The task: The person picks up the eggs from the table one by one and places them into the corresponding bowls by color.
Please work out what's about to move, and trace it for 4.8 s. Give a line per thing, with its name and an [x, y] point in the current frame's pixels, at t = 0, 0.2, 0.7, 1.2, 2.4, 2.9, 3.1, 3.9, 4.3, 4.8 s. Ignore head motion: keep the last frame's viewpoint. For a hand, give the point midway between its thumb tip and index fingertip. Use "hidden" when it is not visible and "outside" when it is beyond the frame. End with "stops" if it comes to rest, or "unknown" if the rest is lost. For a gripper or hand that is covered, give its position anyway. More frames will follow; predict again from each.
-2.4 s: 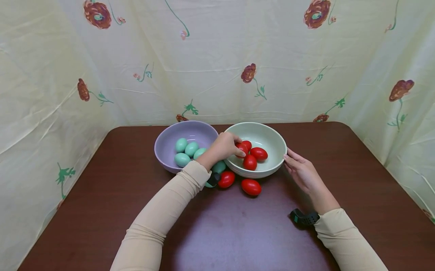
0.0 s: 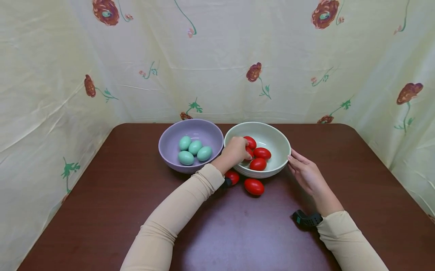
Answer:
left hand: [250, 154] [250, 148] [242, 150] [234, 167] [234, 176] [235, 179] [235, 179] [235, 180] stops

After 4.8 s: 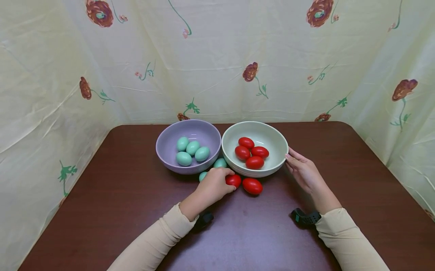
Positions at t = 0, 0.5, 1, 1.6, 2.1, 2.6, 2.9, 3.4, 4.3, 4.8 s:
red egg: [232, 181] [235, 185] [239, 181] [239, 167] [243, 156] [245, 145] [249, 142] [254, 138] [261, 133] [262, 125]
left hand: [234, 182] [237, 186] [241, 182] [241, 167] [244, 153] [246, 145] [249, 140] [255, 135] [262, 130] [263, 123]

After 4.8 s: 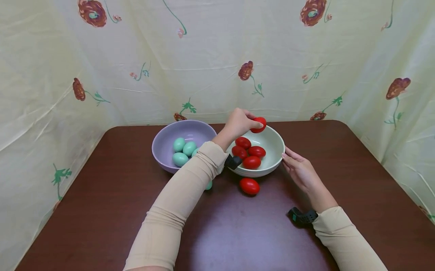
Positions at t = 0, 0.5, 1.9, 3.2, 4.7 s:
red egg: [258, 125] [259, 126] [258, 140] [253, 145] [252, 143]
left hand: [259, 123] [261, 124] [260, 138] [256, 140] [222, 158]

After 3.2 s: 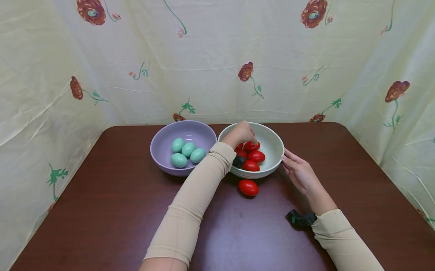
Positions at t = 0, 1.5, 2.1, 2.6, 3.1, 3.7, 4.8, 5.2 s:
left hand: [255, 141] [222, 159] [209, 180] [206, 185] [205, 185] [204, 186] [205, 188] [206, 189]

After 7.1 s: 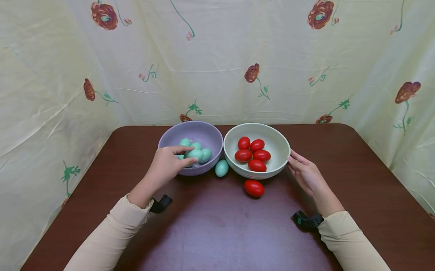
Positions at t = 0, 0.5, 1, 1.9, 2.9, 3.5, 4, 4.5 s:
mint green egg: [194, 157] [186, 147] [182, 144] [178, 148] [182, 152] stops
left hand: [194, 155] [187, 146] [182, 142] [178, 147] [183, 151] [182, 151] [184, 147] [204, 150]

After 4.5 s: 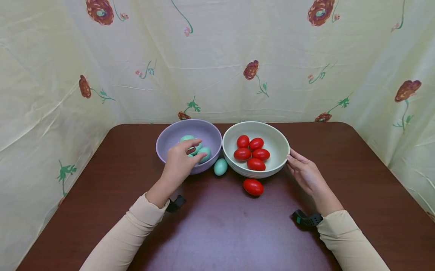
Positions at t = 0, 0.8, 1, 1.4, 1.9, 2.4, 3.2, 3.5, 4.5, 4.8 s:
mint green egg: [220, 166] [220, 166] [220, 166] [220, 166] [222, 167] [224, 171] [225, 173] [225, 173] [214, 155] [203, 153]
left hand: [203, 149] [226, 168] [226, 169] [227, 168] [227, 169] [226, 173] [227, 174] [227, 174] [215, 156] [204, 153]

